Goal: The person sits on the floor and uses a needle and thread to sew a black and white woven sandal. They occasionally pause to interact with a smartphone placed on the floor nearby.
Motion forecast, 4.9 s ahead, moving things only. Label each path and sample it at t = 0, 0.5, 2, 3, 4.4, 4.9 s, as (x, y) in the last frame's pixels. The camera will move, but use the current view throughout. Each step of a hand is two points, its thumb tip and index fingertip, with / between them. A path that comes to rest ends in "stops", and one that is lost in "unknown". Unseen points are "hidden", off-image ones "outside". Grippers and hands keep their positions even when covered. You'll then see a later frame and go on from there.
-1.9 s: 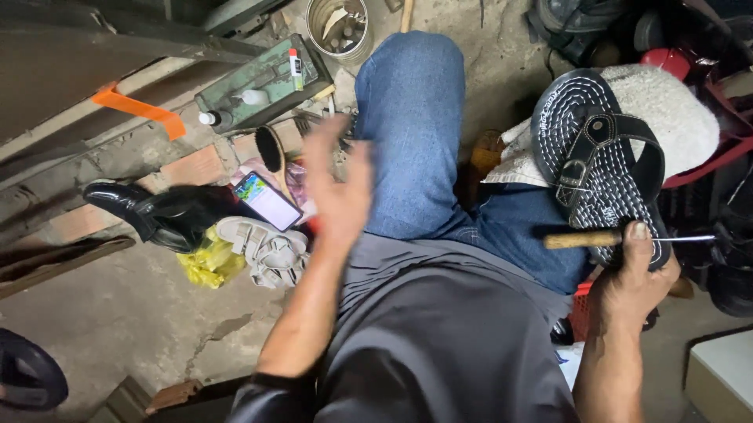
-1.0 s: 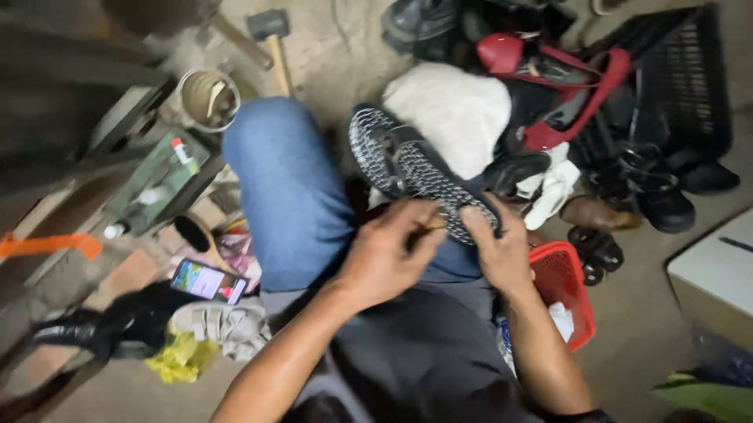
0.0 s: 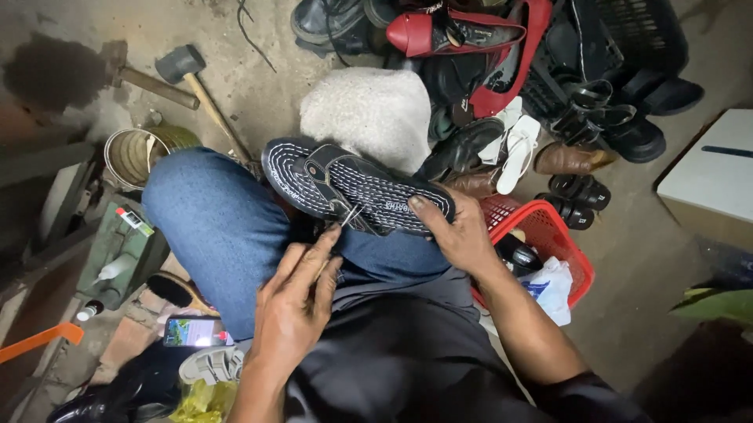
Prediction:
black and white woven sandal: (356, 188) (355, 189) (355, 186) (319, 205) (310, 215) (307, 218)
left hand: (333, 264)/(335, 227) (332, 256)/(342, 228) (341, 259)/(348, 231) (292, 264)/(312, 228) (294, 256)/(290, 245) (297, 264)/(275, 252)
right hand: (414, 201)/(431, 223) (411, 203)/(417, 218) (411, 205)/(414, 215) (341, 251)/(352, 222) (338, 221)/(327, 209) (335, 238)/(315, 209)

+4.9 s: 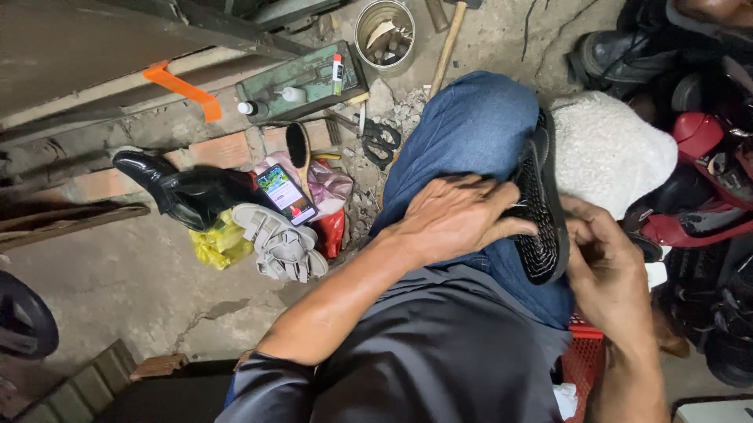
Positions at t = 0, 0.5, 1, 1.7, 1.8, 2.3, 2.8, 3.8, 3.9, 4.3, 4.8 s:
black and white woven sandal: (541, 200) (528, 199) (544, 193) (561, 196) (569, 203) (575, 200) (579, 198) (544, 194) (544, 194) (574, 200) (588, 197)
wooden-handled stitching awl (needle): hidden (428, 205) (494, 196) (518, 225) (524, 209) (538, 222) (517, 239) (473, 232) (481, 237) (528, 247) (533, 217)
white sewing thread: hidden (489, 199) (528, 208) (562, 223) (570, 215) (572, 210) (543, 208) (479, 203) (482, 209) (484, 208) (475, 199)
left hand: (532, 231)/(498, 203) (469, 226)/(421, 214) (499, 197)/(517, 173) (539, 230)/(529, 227) (547, 201)/(533, 201) (552, 220)/(565, 213) (537, 243)/(534, 245) (495, 230)/(511, 223) (501, 239)/(526, 227) (538, 247)/(572, 233) (511, 229)/(538, 218)
right hand: (556, 235)/(558, 199) (556, 247)/(538, 244) (513, 259)/(577, 203) (562, 247)/(558, 257) (573, 251)/(570, 261) (582, 252)/(574, 259) (585, 250)/(575, 259) (629, 253)/(585, 289) (638, 261)/(588, 271) (596, 250)/(578, 275) (608, 242)/(598, 264)

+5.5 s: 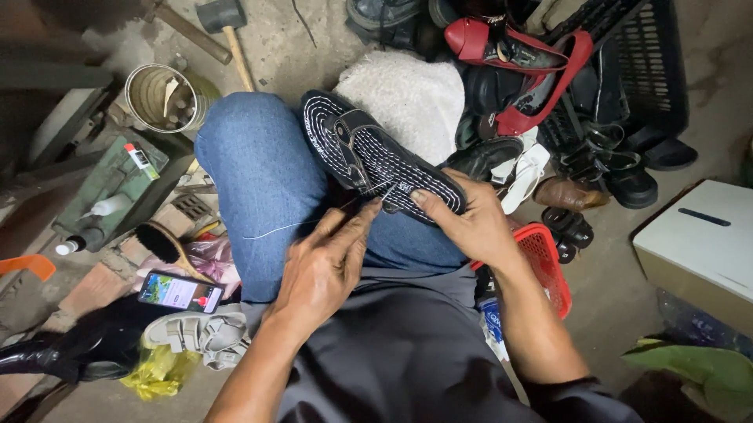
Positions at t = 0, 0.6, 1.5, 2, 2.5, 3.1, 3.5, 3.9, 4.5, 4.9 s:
black and white woven sandal: (379, 159) (360, 168) (330, 190) (337, 185) (321, 189) (323, 197) (349, 192) (356, 191) (334, 199) (334, 199)
wooden-handled stitching awl (needle): (367, 208) hidden hidden (321, 215) (218, 257) (293, 238) (309, 232) (329, 224) (169, 282) (308, 254)
white sewing thread: (273, 231) hidden hidden (353, 198) (286, 222) (316, 219) (337, 216) (338, 210) (327, 220) (326, 222)
left hand: (361, 231)/(383, 210) (335, 233)/(362, 208) (315, 222)/(317, 226) (323, 216)/(322, 224) (257, 262)/(222, 263) (313, 235)/(307, 220) (342, 255)/(352, 250) (344, 211)/(338, 212) (191, 269)/(193, 261) (329, 247)/(337, 230)
right hand: (416, 197)/(420, 204) (380, 216)/(385, 203) (373, 194)/(372, 172) (369, 198)/(349, 188) (368, 214)/(358, 185) (334, 302)/(339, 236) (367, 241)/(368, 204) (376, 233)/(389, 226) (500, 169)/(509, 200) (357, 219)/(361, 217)

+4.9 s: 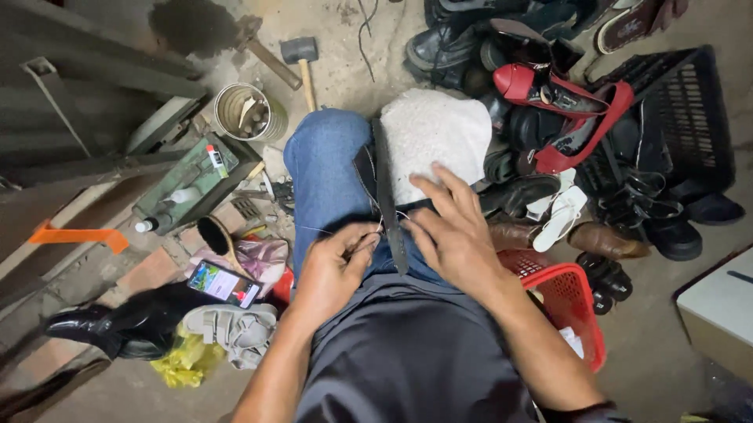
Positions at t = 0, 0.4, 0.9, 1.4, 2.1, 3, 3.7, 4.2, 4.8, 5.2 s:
black and white woven sandal: (387, 197) (402, 191) (419, 186) (445, 173) (442, 171) (421, 174) (401, 187) (397, 186) (395, 192) (389, 192)
wooden-handled stitching awl (needle): (356, 247) (379, 249) (405, 235) (399, 202) (423, 210) hidden hidden (372, 218) (316, 246) (369, 217)
white sewing thread: (379, 219) (339, 232) (335, 231) (377, 214) (377, 214) (377, 214) (416, 205) (407, 211) (378, 212) (378, 214)
left hand: (376, 244)/(385, 229) (392, 243)/(404, 222) (418, 228)/(429, 213) (394, 221)/(403, 194) (421, 232)/(444, 214) (387, 221)/(415, 211) (388, 215)/(381, 223) (387, 228)/(366, 223) (343, 233)/(338, 257) (376, 221)/(378, 205)
right hand: (408, 219)/(411, 218) (412, 271)/(421, 195) (463, 224)/(469, 247) (469, 211)/(474, 234) (468, 212)/(478, 239) (422, 225)/(429, 212) (436, 240)/(428, 242) (421, 223)/(411, 190) (449, 264)/(433, 263) (389, 266)/(405, 214)

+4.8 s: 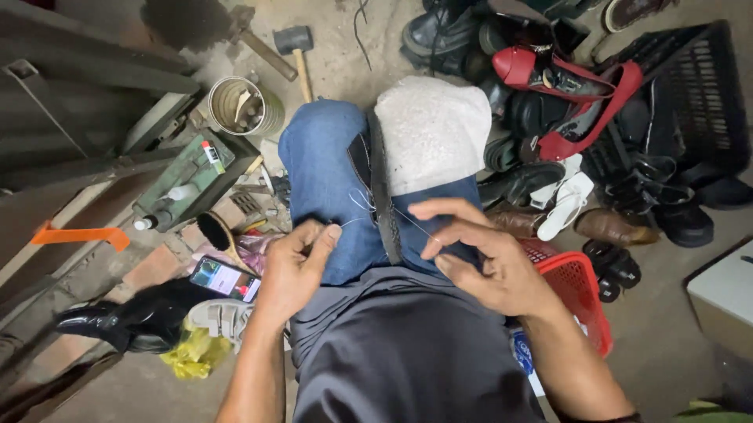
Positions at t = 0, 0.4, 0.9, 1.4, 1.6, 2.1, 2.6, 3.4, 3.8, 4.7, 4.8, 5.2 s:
black and white woven sandal: (380, 188) (373, 188) (381, 185) (377, 188) (377, 188) (377, 188) (390, 187) (418, 163) (419, 154) stops
wooden-handled stitching awl (needle): (308, 244) (360, 212) (354, 231) (251, 247) (317, 236) (370, 254) (394, 242) (405, 210) (411, 199) (412, 199) (413, 199) (405, 198)
white sewing thread: (367, 208) (369, 209) (378, 215) (362, 218) (359, 218) (328, 228) (341, 223) (356, 218) stops
left hand: (335, 230)/(331, 255) (367, 217)/(368, 199) (363, 230)/(371, 227) (271, 247)/(265, 255) (344, 236)/(335, 200) (382, 243)/(391, 225) (402, 235)/(409, 220) (399, 230)/(418, 204) (401, 225)/(424, 205) (399, 221)/(428, 201) (398, 221)/(427, 204) (389, 220)/(424, 201)
right hand: (439, 259)/(422, 260) (379, 263)/(393, 210) (394, 262)/(407, 195) (471, 187)/(489, 165) (403, 219)/(402, 197) (435, 262)/(427, 201) (422, 250)/(455, 247) (466, 200)/(467, 222) (468, 196)/(467, 218) (469, 196)/(467, 213) (455, 200)/(463, 207) (444, 201)/(454, 211)

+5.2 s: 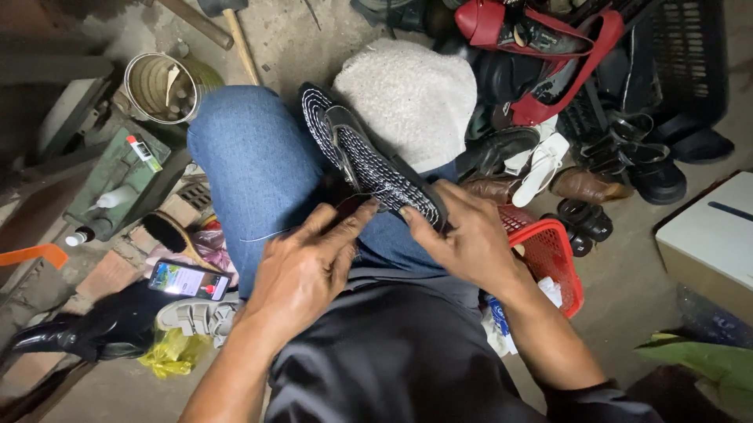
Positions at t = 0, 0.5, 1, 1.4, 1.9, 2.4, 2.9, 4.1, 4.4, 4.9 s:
black and white woven sandal: (371, 159) (366, 159) (358, 174) (331, 197) (338, 195) (330, 197) (330, 197) (342, 185) (344, 185) (330, 194)
wooden-handled stitching awl (needle): (359, 209) (339, 220) (319, 231) (304, 239) (315, 230) (302, 242) (247, 257) (319, 236) (316, 250) (174, 286)
white sewing thread: (312, 221) (335, 215) (358, 210) (377, 206) (347, 204) (344, 212) (290, 226) (346, 201) (348, 209) (326, 217)
left hand: (342, 236)/(381, 212) (348, 230)/(379, 210) (346, 229)/(373, 211) (319, 239)/(322, 227) (326, 237)/(327, 231) (326, 251)/(320, 229) (284, 261)/(251, 257) (326, 227)/(315, 247) (343, 247)/(347, 247) (209, 272)/(199, 248)
right hand: (404, 207)/(417, 216) (396, 214)/(407, 210) (383, 229)/(405, 220) (421, 191)/(424, 170) (385, 233)/(364, 226) (364, 248)/(346, 203) (381, 236)/(367, 233) (376, 249)/(392, 183) (376, 256)/(395, 193) (460, 187)/(474, 162)

